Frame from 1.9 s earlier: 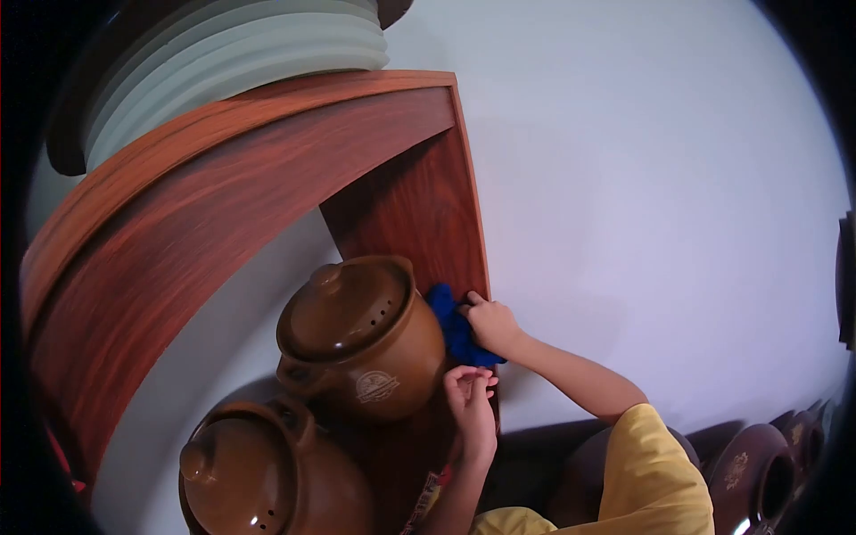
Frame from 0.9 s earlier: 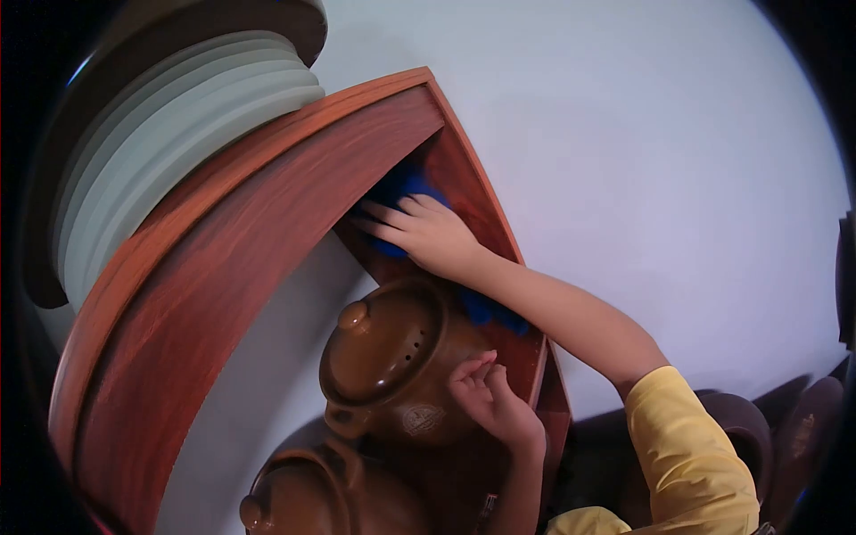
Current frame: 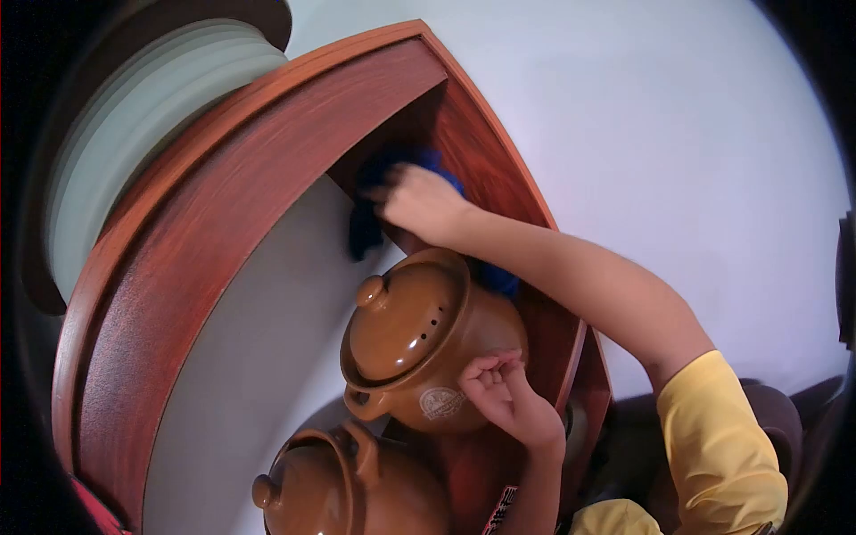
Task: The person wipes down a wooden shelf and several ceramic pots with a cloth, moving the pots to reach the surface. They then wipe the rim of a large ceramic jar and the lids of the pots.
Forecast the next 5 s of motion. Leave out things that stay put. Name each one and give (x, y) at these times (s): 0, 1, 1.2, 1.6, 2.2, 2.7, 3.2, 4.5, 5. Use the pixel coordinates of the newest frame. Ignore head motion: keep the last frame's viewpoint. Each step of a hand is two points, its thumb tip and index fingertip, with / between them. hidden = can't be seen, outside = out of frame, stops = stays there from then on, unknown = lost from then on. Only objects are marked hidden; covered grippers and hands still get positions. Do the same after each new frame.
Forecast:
blue cleaning cloth: (399, 187) (424, 161) (460, 177) (534, 114) (322, 182) (418, 49) (149, 413) (574, 305) (575, 390)
left hand: (509, 360)/(495, 360) (542, 388)/(520, 388) (544, 396)/(526, 397) (594, 427)/(571, 423) (521, 455)/(492, 449) (496, 467)/(474, 464) unknown
right hand: (399, 214)/(399, 212) (373, 182)/(367, 172) (466, 211)/(456, 195) (519, 153)/(537, 68) (341, 202)/(289, 69) (419, 91)/(371, 21) (246, 500)/(124, 468) (581, 337)/(570, 320) (587, 403)/(570, 372)

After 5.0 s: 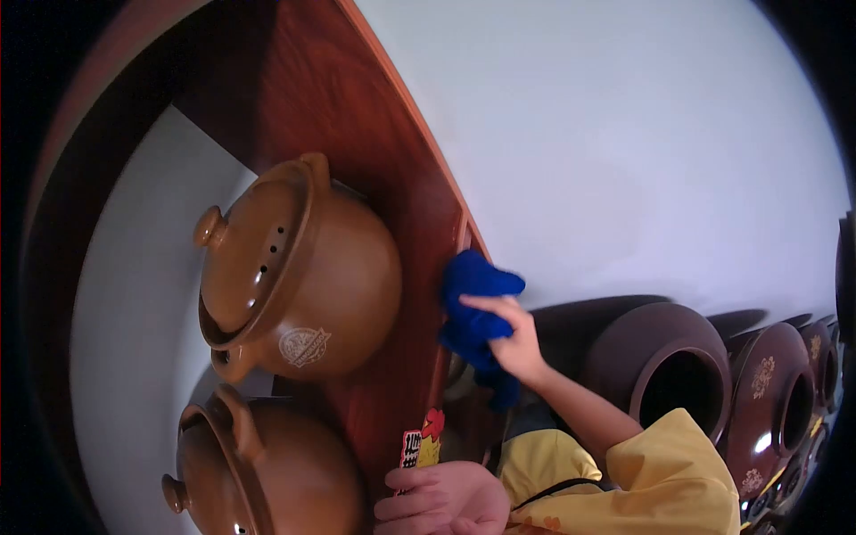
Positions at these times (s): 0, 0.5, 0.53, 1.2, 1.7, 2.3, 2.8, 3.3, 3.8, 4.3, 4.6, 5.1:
blue cleaning cloth: (476, 316) (468, 355) (466, 361) (473, 362) (446, 487) (498, 406) outside outside (512, 489) (489, 367) (479, 363) (525, 302)
left hand: (465, 525)/(443, 534) (425, 493)/(404, 481) (427, 494)/(406, 482) (411, 493)/(391, 483) (403, 500)/(392, 486) (408, 507)/(390, 495) outside outside/(445, 509) (477, 486)/(490, 473) (434, 493)/(435, 467) (411, 484)/(429, 470) (409, 479)/(426, 464)
right hand: (493, 331)/(466, 294) (483, 379)/(462, 336) (482, 389)/(460, 348) (495, 378)/(473, 341) (458, 508)/(442, 499) (513, 419)/(502, 390) outside (500, 524)/(474, 491) (530, 447)/(491, 464) (495, 359)/(481, 338) (471, 361)/(463, 344) (509, 315)/(526, 278)

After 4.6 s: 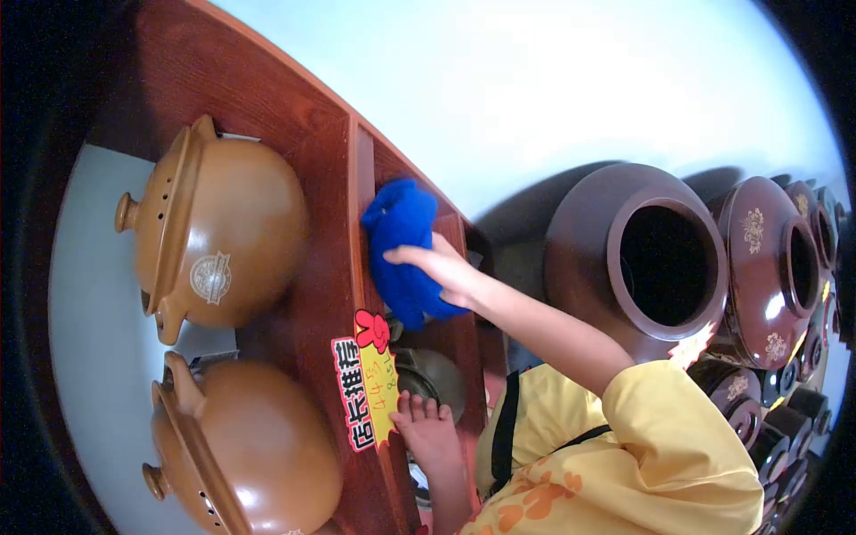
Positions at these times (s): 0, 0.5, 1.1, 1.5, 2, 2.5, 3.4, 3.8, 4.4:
blue cleaning cloth: (405, 251) (437, 172) (392, 155) (465, 226) (480, 294) (498, 303) (455, 308) (454, 325) (459, 305)
left hand: (385, 416)/(403, 395) (382, 410)/(399, 390) (400, 382)/(411, 375) (412, 347)/(415, 348) (433, 368)/(432, 372) (479, 346)/(483, 347) (447, 326)/(425, 337) (462, 331)/(445, 328) (459, 332)/(446, 326)
right hand: (392, 248)/(385, 238) (421, 189)/(432, 148) (393, 172)/(387, 141) (470, 240)/(478, 215) (484, 308)/(492, 282) (498, 320)/(505, 295) (462, 319)/(466, 285) (468, 344)/(457, 329) (473, 325)/(471, 297)

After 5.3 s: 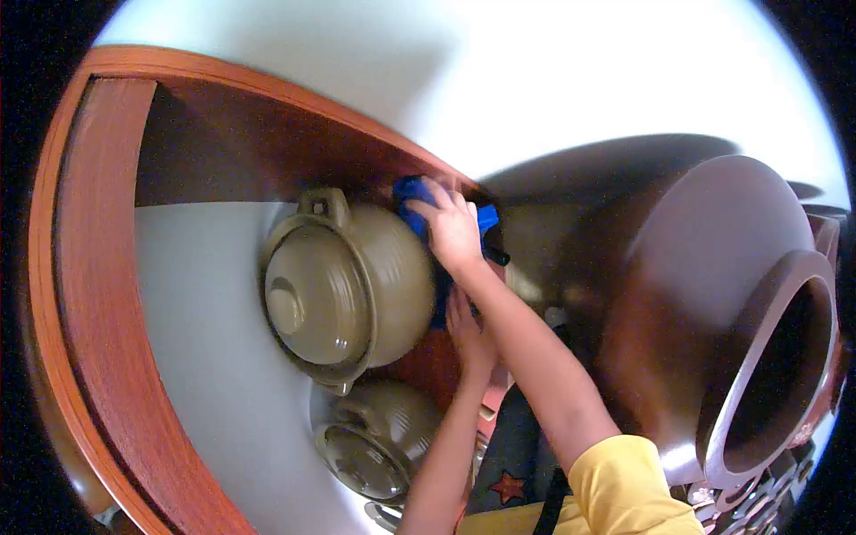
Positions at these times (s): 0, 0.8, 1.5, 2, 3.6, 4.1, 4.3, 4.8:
blue cleaning cloth: (425, 227) (463, 361) (497, 443) (489, 498) (496, 383) (447, 371) (433, 389) (387, 383)
left hand: (492, 304)/(461, 282) (446, 372)/(436, 367) (372, 418)/(414, 376) (333, 432)/(368, 416) (440, 433)/(470, 409) (325, 464)/(333, 435) (292, 466)/(303, 442) (297, 429)/(310, 407)
right hand: (437, 222)/(417, 199) (490, 372)/(485, 348) (566, 531)/(568, 530) outside (482, 519)/(442, 492) (481, 380)/(530, 322) (460, 379)/(531, 289) (404, 401)/(413, 322)

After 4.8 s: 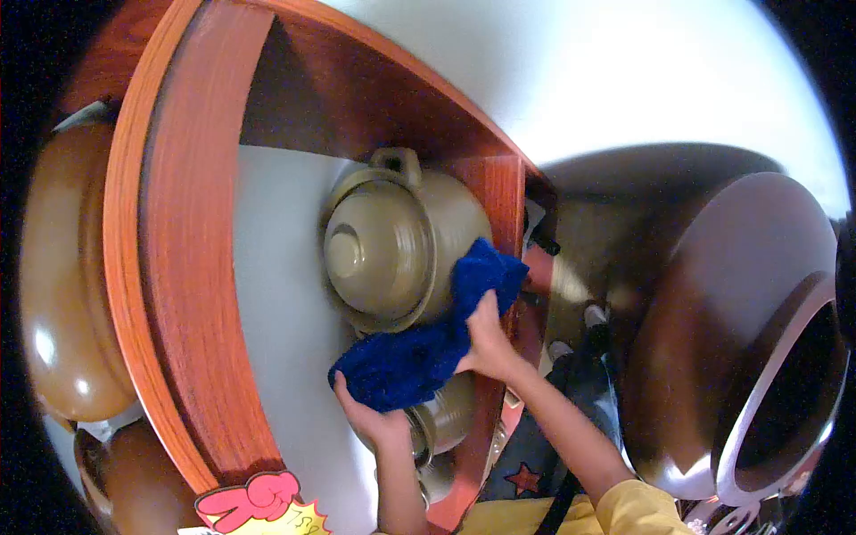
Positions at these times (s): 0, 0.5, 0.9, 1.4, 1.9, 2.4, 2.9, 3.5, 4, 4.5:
blue cleaning cloth: (431, 341) (455, 292) (467, 321) (458, 280) (456, 254) (443, 234) (451, 253) (456, 266) (460, 272) (474, 272)
left hand: (335, 372)/(351, 354) (373, 350)/(388, 334) (387, 354)/(400, 337) (390, 358)/(388, 345) (385, 312)/(388, 299) (373, 305)/(388, 290) (379, 308)/(388, 300) (410, 345)/(426, 328) (431, 340)/(444, 326) (435, 331)/(448, 322)
right hand: (442, 363)/(465, 287) (445, 233)/(456, 206) (484, 280)/(496, 266) (450, 283)/(454, 255) (451, 172)/(460, 173) (397, 219)/(398, 194) (425, 248)/(428, 219) (428, 236)/(433, 202) (431, 169)/(432, 174) (473, 171)/(457, 175)

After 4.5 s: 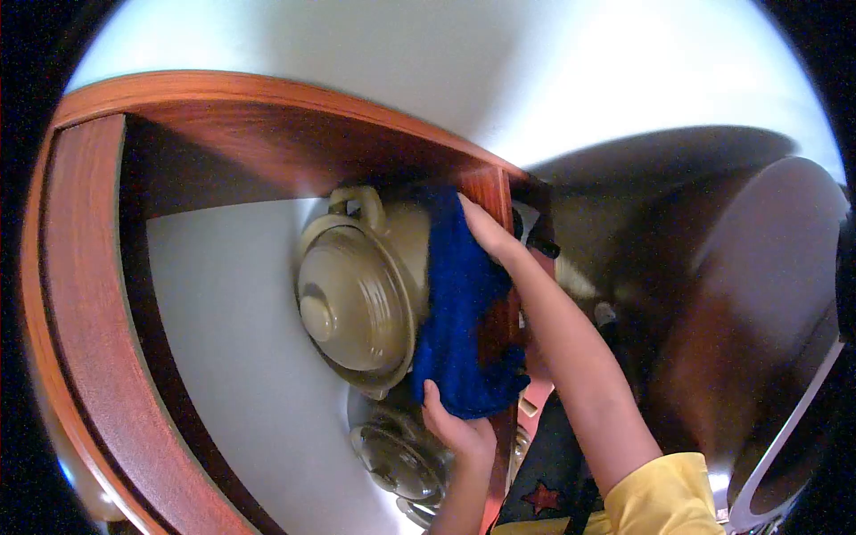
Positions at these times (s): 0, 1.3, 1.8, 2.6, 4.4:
blue cleaning cloth: (461, 310) (481, 404) (482, 398) (472, 413) (419, 472)
left hand: (424, 385)/(440, 368) (464, 445)/(482, 426) (470, 450)/(483, 434) (465, 472)/(466, 457) outside/(385, 512)
right hand: (447, 192)/(432, 197) (438, 400)/(431, 388) (450, 388)/(445, 373) (429, 406)/(411, 394) (353, 408)/(352, 390)

